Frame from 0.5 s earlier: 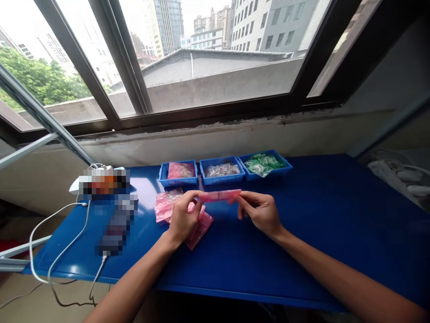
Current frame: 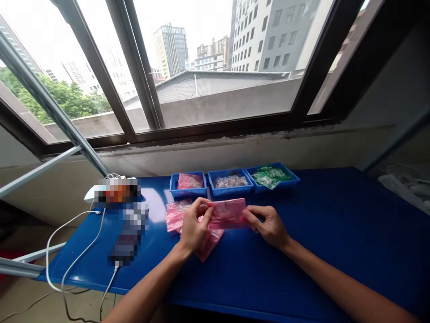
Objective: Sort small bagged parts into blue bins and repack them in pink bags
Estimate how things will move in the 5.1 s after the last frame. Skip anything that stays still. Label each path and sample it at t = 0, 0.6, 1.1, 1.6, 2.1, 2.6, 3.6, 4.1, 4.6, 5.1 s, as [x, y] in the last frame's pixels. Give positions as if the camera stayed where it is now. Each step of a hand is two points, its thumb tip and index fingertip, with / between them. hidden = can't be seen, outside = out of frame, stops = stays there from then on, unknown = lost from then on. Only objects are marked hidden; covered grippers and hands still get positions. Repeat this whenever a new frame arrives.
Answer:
pink bag of small parts: [227, 214] [187, 181] stops
pink bag of small parts: [210, 243] [210, 243] [210, 243] [207, 229] [225, 221] [227, 208] [228, 201] [232, 204] stops
left hand: [213, 205]/[212, 208] [181, 176]/[181, 170] [208, 226]/[202, 225] [201, 235]/[204, 239] [215, 209]/[215, 217] [220, 199]/[216, 208] [219, 201]/[214, 205] [212, 204]/[217, 205] [213, 203]/[217, 205] [215, 201]/[212, 207]
right hand: [241, 209]/[245, 225] [242, 217]/[244, 232] [239, 217]/[241, 230] [237, 220]/[236, 225] [239, 211]/[233, 223] [234, 203]/[231, 204] [237, 199]/[234, 204] [244, 206]/[237, 199] [245, 206]/[237, 200] [242, 204]/[239, 209]

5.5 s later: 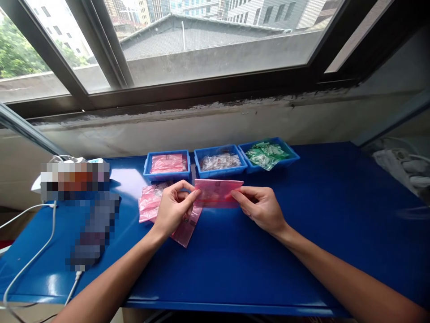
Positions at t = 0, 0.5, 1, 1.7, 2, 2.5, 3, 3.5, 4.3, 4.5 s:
pink bag of small parts: [218, 193] [219, 199] [167, 157] [168, 163] stops
pink bag of small parts: [187, 228] [187, 228] [187, 228] [187, 228] [187, 228] [203, 213] [225, 187] [218, 190] [224, 192] [224, 192]
left hand: [204, 189]/[195, 197] [201, 195]/[197, 203] [158, 155]/[152, 158] [172, 176]/[175, 173] [186, 211]/[180, 213] [190, 209]/[186, 215] [216, 189]/[205, 195] [205, 188]/[200, 195] [198, 195]/[207, 190] [197, 195]/[206, 190]
right hand: [229, 190]/[230, 204] [230, 194]/[232, 206] [228, 199]/[233, 219] [225, 203]/[230, 221] [225, 204]/[230, 222] [223, 205]/[216, 201] [233, 186]/[230, 191] [230, 188]/[226, 193] [235, 194]/[231, 187] [235, 194]/[230, 188]

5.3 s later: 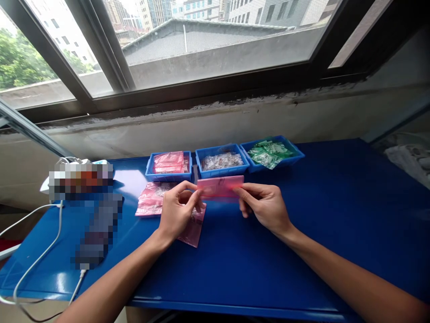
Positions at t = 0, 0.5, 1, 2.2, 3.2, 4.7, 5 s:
pink bag of small parts: [220, 188] [223, 196] [170, 158] [167, 163] stops
pink bag of small parts: [193, 228] [193, 228] [193, 228] [191, 222] [216, 196] [219, 193] [217, 197]
left hand: [204, 190]/[200, 196] [204, 193]/[202, 200] [158, 156]/[158, 163] [193, 242]/[199, 244] [207, 188]/[199, 194] [193, 196]/[201, 195] [200, 194]/[195, 207]
right hand: [232, 188]/[229, 192] [237, 189]/[235, 201] [237, 190]/[237, 211] [231, 198]/[231, 216] [229, 190]/[228, 198] [239, 195]/[233, 191] [232, 190]/[233, 198]

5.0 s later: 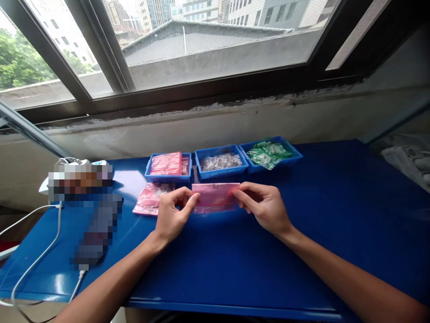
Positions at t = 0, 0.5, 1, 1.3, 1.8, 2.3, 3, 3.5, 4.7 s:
pink bag of small parts: [216, 197] [215, 190] [213, 199] [168, 160] [168, 165] stops
pink bag of small parts: [146, 203] [146, 203] [146, 203] [146, 203] [146, 203] [163, 208] [188, 220] [192, 229] [223, 194]
left hand: [199, 194]/[194, 207] [194, 195]/[199, 195] [195, 189]/[190, 194] [159, 158]/[152, 151] [172, 180]/[179, 171] [162, 201]/[168, 197] [184, 210]/[187, 207] [183, 216]/[187, 217] [211, 188]/[204, 200]
right hand: [231, 190]/[232, 198] [235, 194]/[229, 190] [235, 193]/[236, 210] [232, 197]/[232, 213] [231, 200]/[230, 216] [229, 203]/[229, 219] [226, 204]/[227, 218] [225, 205]/[224, 216] [233, 187]/[233, 198]

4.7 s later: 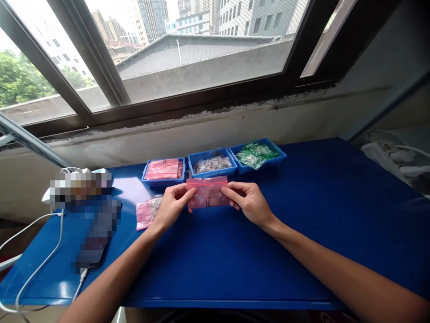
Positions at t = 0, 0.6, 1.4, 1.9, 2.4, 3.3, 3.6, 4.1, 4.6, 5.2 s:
pink bag of small parts: [208, 193] [204, 192] [205, 195] [204, 189] [203, 197] [163, 169] stops
pink bag of small parts: [148, 213] [148, 213] [148, 213] [148, 213] [148, 213] [148, 213] [148, 213] [158, 208] [203, 208] [201, 193]
left hand: [200, 188]/[196, 201] [191, 195]/[196, 194] [194, 193]/[188, 205] [194, 190]/[192, 197] [192, 193]/[190, 201] [162, 171]/[165, 165] [164, 188]/[166, 177] [156, 214]/[159, 213] [204, 196]/[201, 195] [194, 193]/[192, 200]
right hand: [220, 187]/[223, 198] [224, 194]/[215, 189] [223, 192]/[221, 201] [221, 190]/[215, 191] [221, 193]/[222, 205] [217, 199]/[219, 215] [216, 200]/[219, 216] [214, 202]/[217, 218] [213, 202]/[216, 208] [215, 193]/[215, 198]

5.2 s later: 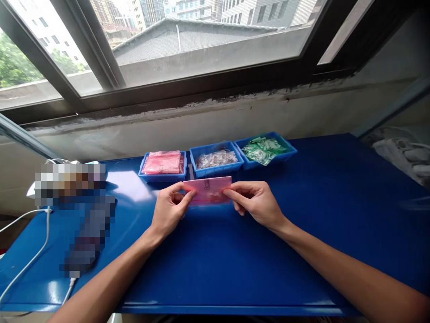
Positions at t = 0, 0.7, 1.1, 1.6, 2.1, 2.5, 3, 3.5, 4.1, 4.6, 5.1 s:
pink bag of small parts: [208, 191] [211, 192] [210, 200] [210, 190] [209, 201] [161, 160] stops
left hand: [197, 190]/[195, 198] [192, 194]/[197, 196] [199, 191]/[195, 201] [190, 195]/[196, 195] [195, 187]/[188, 192] [151, 153]/[146, 144] [172, 177]/[174, 164] [218, 205]/[218, 210] [215, 206]/[214, 213] stops
right hand: [222, 191]/[220, 196] [231, 193]/[222, 188] [223, 189]/[229, 206] [230, 192]/[220, 185] [226, 193]/[233, 211] [223, 195]/[226, 211] [221, 198]/[225, 215] [221, 198]/[222, 207] [218, 203]/[221, 209] stops

